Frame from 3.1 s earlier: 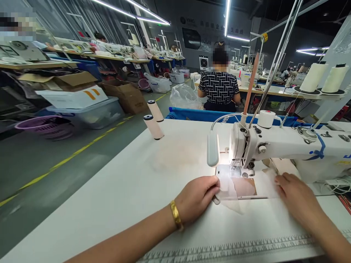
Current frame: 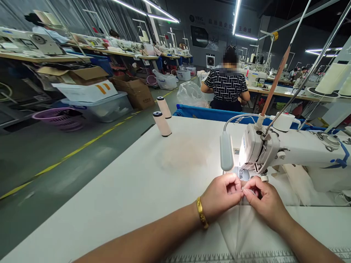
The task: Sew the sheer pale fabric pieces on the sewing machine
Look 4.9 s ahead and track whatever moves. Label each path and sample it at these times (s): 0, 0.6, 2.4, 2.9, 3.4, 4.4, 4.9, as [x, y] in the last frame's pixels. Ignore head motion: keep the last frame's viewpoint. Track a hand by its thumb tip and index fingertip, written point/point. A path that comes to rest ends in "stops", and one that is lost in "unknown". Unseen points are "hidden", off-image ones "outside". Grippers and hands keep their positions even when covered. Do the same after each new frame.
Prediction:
sheer pale fabric piece: [241, 218] [242, 219] [243, 220] [243, 219] [241, 213] [246, 205] [240, 191]
left hand: [243, 194]/[237, 194] [245, 196]/[237, 195] [245, 196]/[240, 194] [244, 193]/[238, 198] [241, 189]/[239, 197] [241, 194]/[240, 188] [230, 209]/[232, 200]
right hand: [245, 190]/[244, 196] [246, 191]/[245, 200] [246, 191]/[244, 198] [246, 189]/[247, 196] [245, 185]/[244, 187] [250, 182]/[241, 180] unknown

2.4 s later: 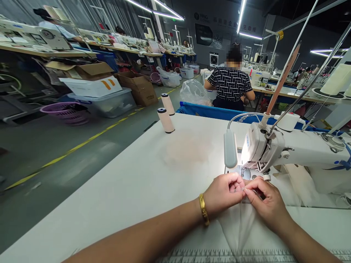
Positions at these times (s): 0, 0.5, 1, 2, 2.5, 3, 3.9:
sheer pale fabric piece: [243, 218] [244, 216] [242, 211] [246, 203] [241, 190] [248, 176] [246, 196]
left hand: [247, 194]/[241, 192] [245, 191]/[239, 195] [242, 187]/[240, 195] [242, 192]/[241, 186] [231, 206]/[233, 198] [236, 181]/[240, 182] [242, 197]/[240, 204]
right hand: [247, 189]/[245, 196] [247, 188]/[248, 194] [247, 183]/[246, 185] [252, 181]/[243, 178] unknown

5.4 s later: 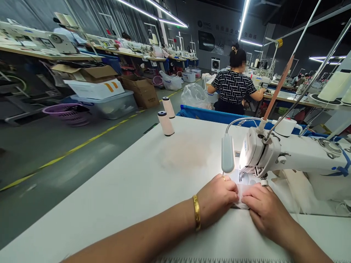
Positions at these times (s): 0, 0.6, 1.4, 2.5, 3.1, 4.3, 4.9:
sheer pale fabric piece: [241, 194] [241, 190] [240, 184] [242, 195] [243, 193] [240, 180] [225, 197]
left hand: [234, 198]/[236, 206] [232, 197]/[234, 201] [234, 180]/[235, 187] [235, 205]/[235, 205] [235, 201]/[236, 207] [234, 181]/[236, 180] [216, 189]/[219, 185]
right hand: [253, 205]/[242, 208] [255, 200]/[241, 199] [253, 192]/[241, 187] [252, 201]/[242, 203] [255, 198]/[244, 200] [254, 191]/[242, 178] [236, 221]/[222, 217]

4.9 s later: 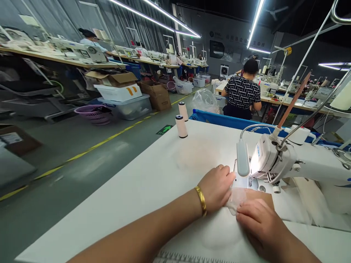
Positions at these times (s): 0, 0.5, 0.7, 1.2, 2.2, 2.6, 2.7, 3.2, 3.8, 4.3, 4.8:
sheer pale fabric piece: [236, 199] [241, 204] [244, 212] [251, 216] [251, 216] [273, 257] [261, 246] [253, 224] [253, 219] [253, 214] [250, 198]
left hand: [227, 191]/[229, 187] [237, 186]/[235, 192] [239, 188]/[238, 194] [246, 195]/[257, 192] [246, 191]/[251, 196] [268, 245]/[266, 244] [257, 224]/[253, 228] [250, 200]/[248, 208] [248, 200]/[250, 197] [250, 199]/[249, 195] [243, 195]/[253, 194]
right hand: [247, 224]/[234, 218] [253, 233]/[249, 238] [252, 209]/[252, 199] [257, 198]/[257, 209] [256, 199]/[253, 196] [269, 230]/[273, 240] [262, 216]/[267, 224] [257, 196]/[258, 200] [260, 195]/[250, 194] [261, 192]/[251, 191] [256, 208]/[254, 209]

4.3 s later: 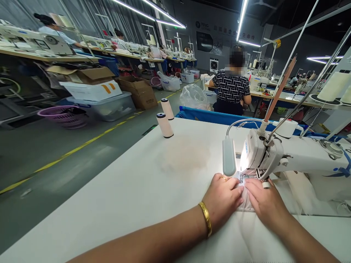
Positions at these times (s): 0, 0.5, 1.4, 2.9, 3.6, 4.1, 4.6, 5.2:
sheer pale fabric piece: [245, 212] [242, 197] [244, 196] [243, 187] [241, 191] [242, 192] [241, 182] [242, 181]
left hand: [241, 197]/[241, 193] [234, 194]/[244, 192] [238, 196]/[240, 203] [238, 187]/[238, 181] [237, 207]/[234, 203] [239, 210]/[240, 207] [237, 193]/[237, 195] [238, 182]/[236, 187]
right hand: [253, 189]/[243, 189] [247, 206]/[245, 207] [245, 210]/[253, 213] [248, 195]/[243, 188] [252, 202]/[245, 206] [254, 200]/[243, 200] [254, 192]/[243, 183] [252, 189]/[243, 178]

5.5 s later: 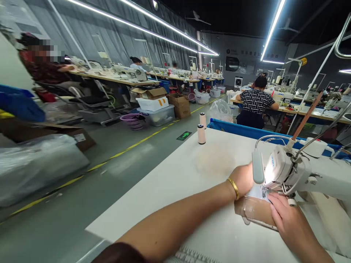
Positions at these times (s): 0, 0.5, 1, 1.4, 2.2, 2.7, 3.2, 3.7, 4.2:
sheer pale fabric piece: hidden hidden [281, 226] [269, 222] [268, 240] [264, 235] [263, 237] [262, 237] [265, 233]
right hand: [275, 206]/[266, 196] [274, 224]/[262, 219] outside/[269, 253] [269, 241]/[269, 236] [290, 237]/[287, 218] [268, 206]/[268, 211] [269, 209]/[269, 216] [269, 208]/[271, 215] [270, 204]/[268, 207]

